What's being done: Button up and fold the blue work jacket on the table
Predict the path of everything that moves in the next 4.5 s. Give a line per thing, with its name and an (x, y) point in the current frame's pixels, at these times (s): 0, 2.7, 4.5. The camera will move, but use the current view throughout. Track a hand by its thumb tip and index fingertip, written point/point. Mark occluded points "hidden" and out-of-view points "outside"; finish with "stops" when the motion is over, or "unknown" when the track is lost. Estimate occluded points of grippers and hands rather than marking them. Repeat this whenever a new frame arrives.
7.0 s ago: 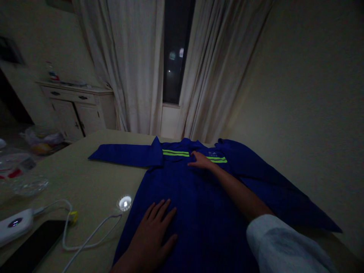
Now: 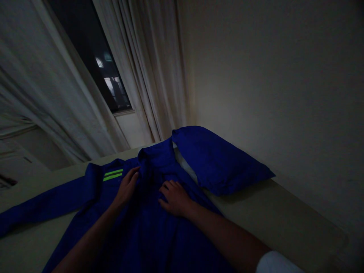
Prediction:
blue work jacket with green stripes: (148, 216) (144, 223) (147, 223)
left hand: (140, 170)/(141, 166) (82, 153)/(79, 149) (104, 190)/(103, 186)
right hand: (158, 200)/(160, 192) (178, 174)/(181, 163) (170, 148)/(172, 141)

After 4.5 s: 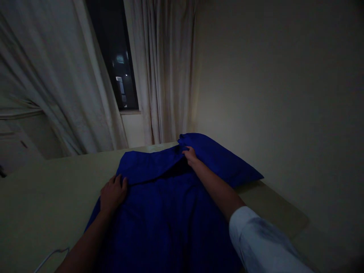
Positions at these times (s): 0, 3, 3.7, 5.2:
blue work jacket with green stripes: (165, 209) (177, 238) (227, 172) (194, 216)
folded blue work trousers: (222, 159) (222, 159) (222, 159) (206, 180)
left hand: (126, 178)/(121, 176) (126, 203)/(128, 210) (226, 250)/(227, 242) outside
right hand: (183, 150)/(184, 144) (241, 221)/(235, 193) (179, 165)/(180, 159) (187, 222)/(177, 192)

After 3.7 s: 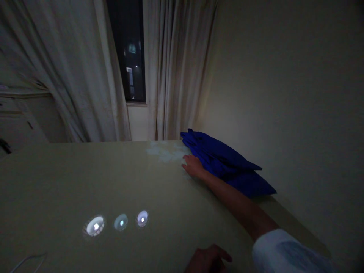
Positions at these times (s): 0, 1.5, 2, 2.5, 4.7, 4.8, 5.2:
blue work jacket with green stripes: (236, 180) (195, 228) (172, 269) (191, 238) (157, 157) (162, 164) (178, 199)
folded blue work trousers: (222, 155) (215, 186) (201, 205) (164, 198) (67, 167) (68, 167) (72, 168)
left hand: outside/(230, 262) outside unknown
right hand: (183, 165)/(184, 159) (187, 233)/(178, 197) (216, 173)/(221, 163) (230, 176)/(233, 172) (177, 148)/(177, 148) (200, 151)/(198, 151) (223, 173)/(232, 171)

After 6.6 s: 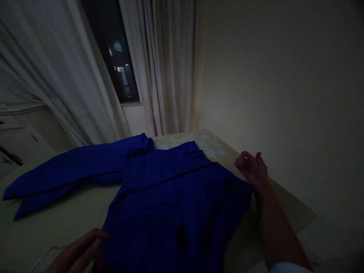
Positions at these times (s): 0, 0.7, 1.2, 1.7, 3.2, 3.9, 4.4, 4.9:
blue work jacket with green stripes: (176, 212) (179, 213) (161, 220) (170, 212) (174, 210) (173, 209) (168, 206) (173, 215)
left hand: (100, 243)/(109, 236) (136, 254)/(141, 227) stops
right hand: (259, 151)/(243, 158) (194, 162)/(193, 164) (126, 127)/(124, 118) (175, 146)/(172, 145) (188, 162)/(182, 154) (163, 160)/(166, 158) (166, 157)/(165, 157) (172, 169)/(170, 170)

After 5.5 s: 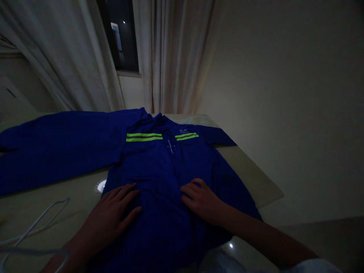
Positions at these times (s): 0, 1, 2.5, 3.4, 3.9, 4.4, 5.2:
blue work jacket with green stripes: (173, 186) (177, 176) (171, 164) (169, 164) (170, 165) (168, 166) (167, 168)
left hand: (139, 206)/(141, 192) (179, 155)/(175, 146) (159, 170)/(157, 155) (165, 212)/(163, 200) (175, 208)/(180, 197) (176, 213)/(182, 207) (178, 215)/(183, 211)
right hand: (185, 198)/(185, 200) (185, 229)/(193, 231) (191, 131)/(193, 129) (187, 210)/(192, 199) (184, 203)/(182, 194) (185, 199)/(183, 198) (184, 205)/(182, 197)

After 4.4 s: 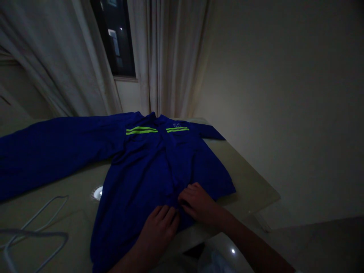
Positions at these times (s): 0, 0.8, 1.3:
right hand: (182, 205)/(180, 204) (180, 212)/(178, 203) (184, 176)/(183, 170)

